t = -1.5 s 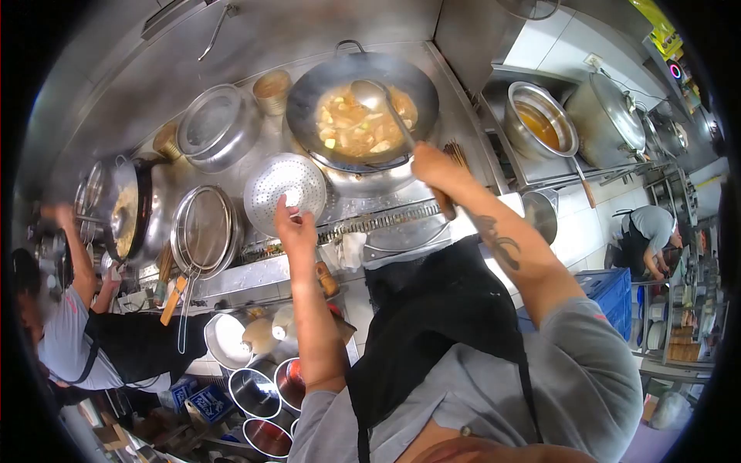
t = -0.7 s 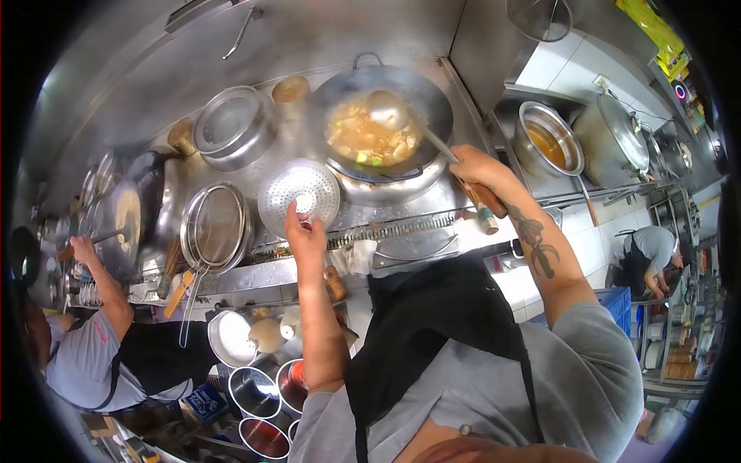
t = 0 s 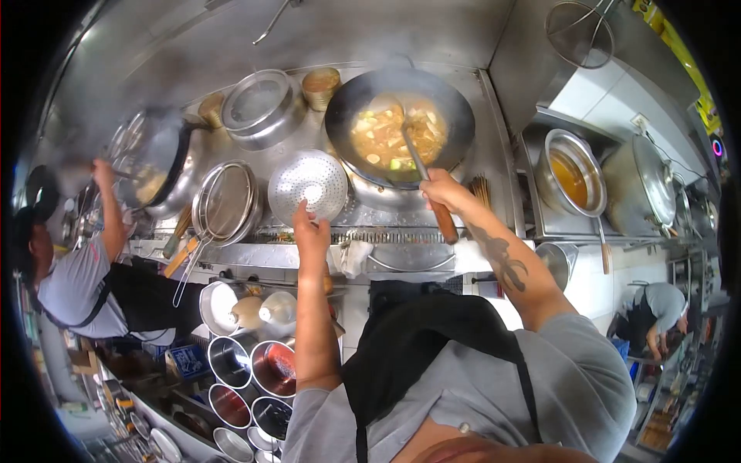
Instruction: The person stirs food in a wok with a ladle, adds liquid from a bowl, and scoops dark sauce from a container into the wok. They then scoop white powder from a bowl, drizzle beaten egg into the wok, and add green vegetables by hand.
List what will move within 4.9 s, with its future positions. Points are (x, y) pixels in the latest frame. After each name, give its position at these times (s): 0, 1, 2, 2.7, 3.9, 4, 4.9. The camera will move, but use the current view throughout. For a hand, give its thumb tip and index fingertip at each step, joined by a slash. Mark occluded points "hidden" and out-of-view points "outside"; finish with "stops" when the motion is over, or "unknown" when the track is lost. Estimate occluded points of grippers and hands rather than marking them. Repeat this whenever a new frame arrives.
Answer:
long steel ladle with wooden handle: (413, 152) (439, 162) (438, 167) (474, 124) (485, 160) (473, 162) (270, 298)
left hand: (320, 221)/(304, 202) (330, 217)/(311, 201) (321, 218)/(304, 199) (329, 221)/(312, 203) (283, 326)/(269, 314) (247, 342)/(234, 332) (237, 313)/(226, 312)
right hand: (422, 187)/(422, 188) (461, 187)/(459, 189) (455, 182)/(444, 184) (496, 170)/(497, 143) (509, 188)/(495, 184) (501, 190)/(485, 187) (319, 318)/(308, 311)

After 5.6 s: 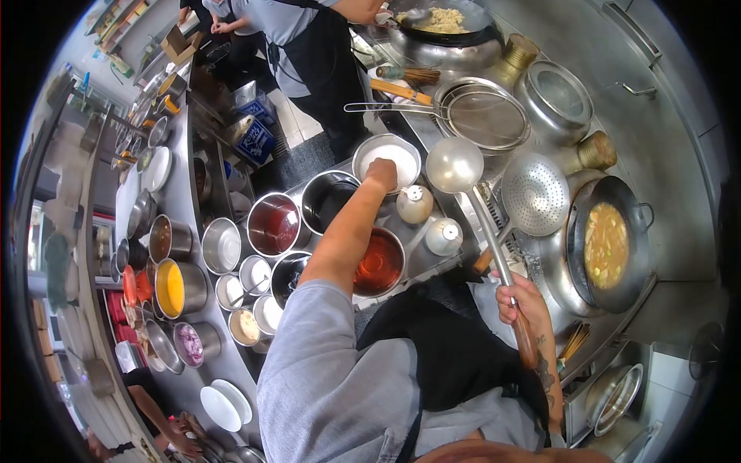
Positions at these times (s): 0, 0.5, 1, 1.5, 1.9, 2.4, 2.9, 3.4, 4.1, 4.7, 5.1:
long steel ladle with wooden handle: (490, 237) (493, 232) (491, 231) (532, 255) (634, 323) (636, 315) (622, 303) (620, 296) (620, 322) (620, 305) (636, 322)
left hand: (392, 180)/(386, 174) (434, 160)/(431, 162) (455, 173)/(453, 168) (504, 155)/(503, 154) (552, 208)/(549, 208) (560, 245)/(558, 237) (565, 222)/(566, 209) (565, 218)/(568, 204) (556, 218)/(560, 201) (560, 230)/(563, 217) (563, 232)/(566, 218)
right hand: (505, 290)/(497, 274) (508, 285)/(498, 272) (512, 292)/(500, 276) (556, 309)/(540, 295) (620, 353)/(621, 339) (618, 333)/(616, 333) (607, 319)/(607, 316) (603, 315)/(603, 314) (610, 343)/(608, 340) (604, 328)/(607, 326) (619, 355)/(631, 342)

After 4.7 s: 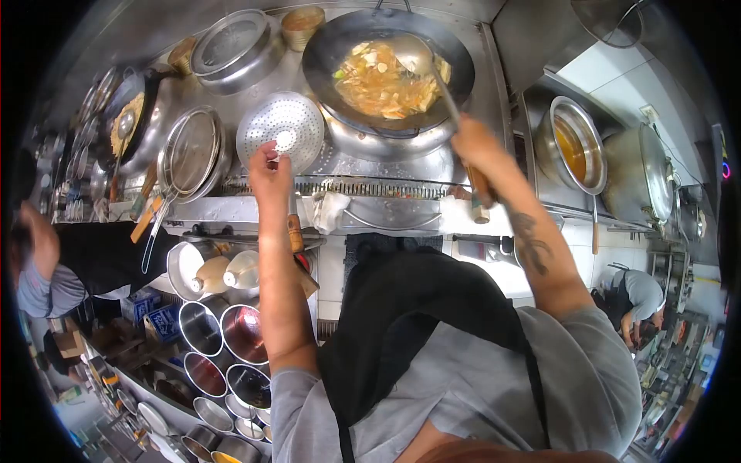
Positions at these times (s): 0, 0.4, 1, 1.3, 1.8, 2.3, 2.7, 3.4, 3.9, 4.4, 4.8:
long steel ladle with wooden handle: (447, 98) (467, 96) (494, 91) (487, 124) (472, 177) (243, 462) outside outside outside stops
left hand: (285, 156)/(275, 144) (289, 153)/(279, 140) (307, 160)/(296, 147) (322, 176)/(315, 164) (291, 330)/(280, 323) outside outside outside outside outside outside
right hand: (458, 134)/(462, 128) (493, 145)/(491, 117) (513, 166)/(519, 133) (515, 181)/(513, 153) (509, 212)/(484, 203) (304, 455)/(281, 452) outside outside outside outside outside

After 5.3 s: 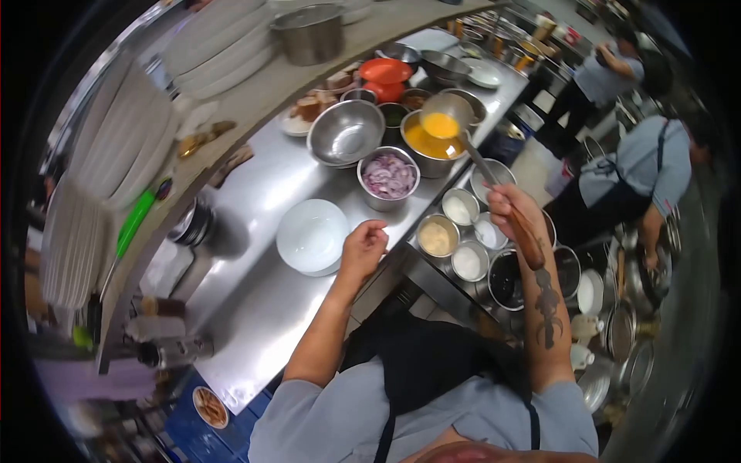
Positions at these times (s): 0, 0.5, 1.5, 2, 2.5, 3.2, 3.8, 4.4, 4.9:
long steel ladle with wooden handle: (482, 167) (488, 165) (490, 195) (501, 339) outside outside outside outside outside
left hand: (386, 236)/(386, 226) (394, 237)/(392, 226) (397, 243)/(398, 233) (348, 265)/(345, 255) (435, 353)/(436, 342) (518, 386)/(520, 381) (477, 353)/(475, 351) (478, 356)/(476, 357) (479, 359)/(477, 360)
right hand: (497, 186)/(491, 186) (495, 187)/(488, 184) (501, 218)/(489, 214) (505, 348)/(491, 339) outside outside outside outside outside

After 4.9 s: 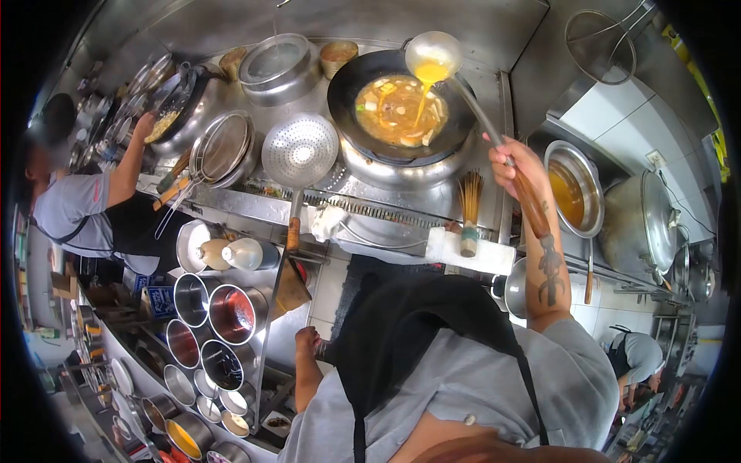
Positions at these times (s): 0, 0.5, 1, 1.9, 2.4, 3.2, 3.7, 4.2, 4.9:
long steel ladle with wooden handle: (479, 117) (468, 90) (476, 118) (443, 142) (473, 149) (506, 171) (483, 206) stops
left hand: (312, 327)/(314, 328) (309, 333)/(311, 334) (308, 321)/(309, 323) (302, 326)/(303, 328) (301, 349)/(302, 348) (228, 441)/(223, 438) outside (189, 453)/(186, 451) (192, 450)/(192, 448)
right hand: (502, 146)/(489, 138) (480, 108)/(468, 104) (495, 152)/(483, 139) (457, 183)/(460, 161) (491, 169)/(478, 164) (490, 245)/(497, 229) (444, 265)/(448, 251) (414, 333)/(417, 330) (373, 363)/(373, 361)

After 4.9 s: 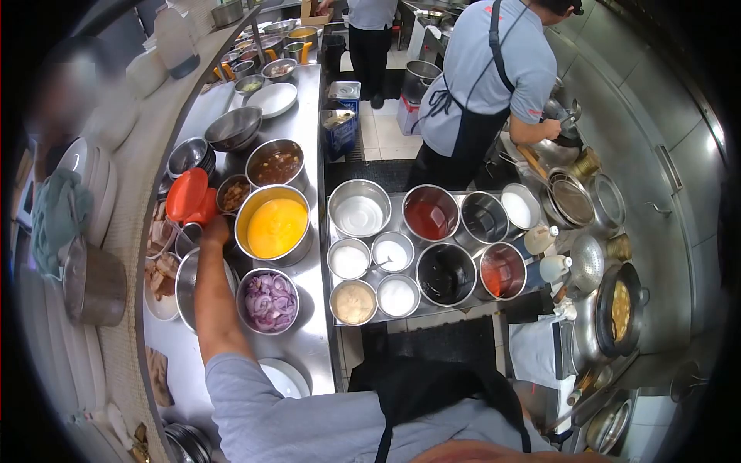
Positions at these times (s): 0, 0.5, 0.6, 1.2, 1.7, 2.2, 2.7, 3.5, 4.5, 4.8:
handful of green vegetable pieces: hidden hidden hidden (213, 225) (202, 215) (342, 231) (585, 316) (630, 313) (617, 315) (617, 315)
left hand: (224, 226)/(224, 224) (222, 226)/(224, 225) (222, 229)/(224, 228) (214, 223)/(213, 213) (205, 216)/(204, 207) (365, 247)/(368, 241) (606, 332)/(605, 331) (640, 317)/(640, 317) (647, 239)/(645, 242) (639, 200)/(639, 203)
right hand: (502, 400)/(501, 399) (500, 392)/(500, 389) (499, 391)/(500, 388) (500, 392)/(498, 391) (501, 388)/(499, 386) (497, 402)/(499, 397) (512, 442)/(512, 438) unknown

